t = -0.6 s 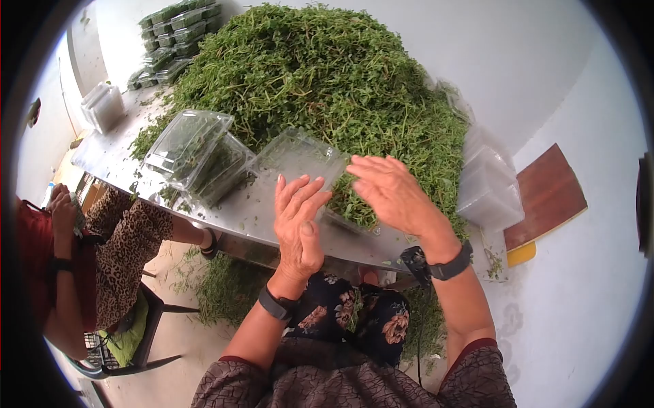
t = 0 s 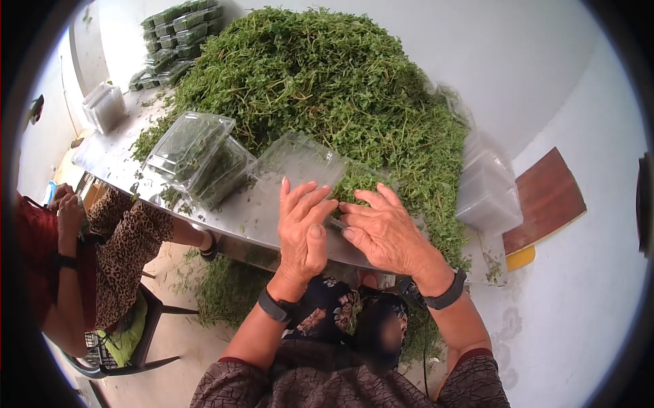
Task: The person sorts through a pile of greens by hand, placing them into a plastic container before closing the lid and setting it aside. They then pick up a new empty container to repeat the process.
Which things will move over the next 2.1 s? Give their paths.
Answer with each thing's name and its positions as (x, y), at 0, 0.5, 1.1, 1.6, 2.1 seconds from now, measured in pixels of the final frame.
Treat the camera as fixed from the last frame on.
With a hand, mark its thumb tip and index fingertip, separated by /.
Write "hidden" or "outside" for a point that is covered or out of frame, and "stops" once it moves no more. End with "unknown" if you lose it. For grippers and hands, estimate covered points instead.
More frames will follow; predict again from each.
small bunch of leafy greens: hidden hidden (418, 187) (428, 190) (366, 183)
left hand: (321, 221)/(334, 202) (321, 221)/(333, 205) (324, 219)/(332, 208) (323, 218)/(332, 204) (313, 216)/(325, 190)
right hand: (349, 233)/(346, 221) (427, 191)/(426, 175) (422, 187)/(421, 186) (434, 178)/(432, 178) (377, 171)/(373, 171)

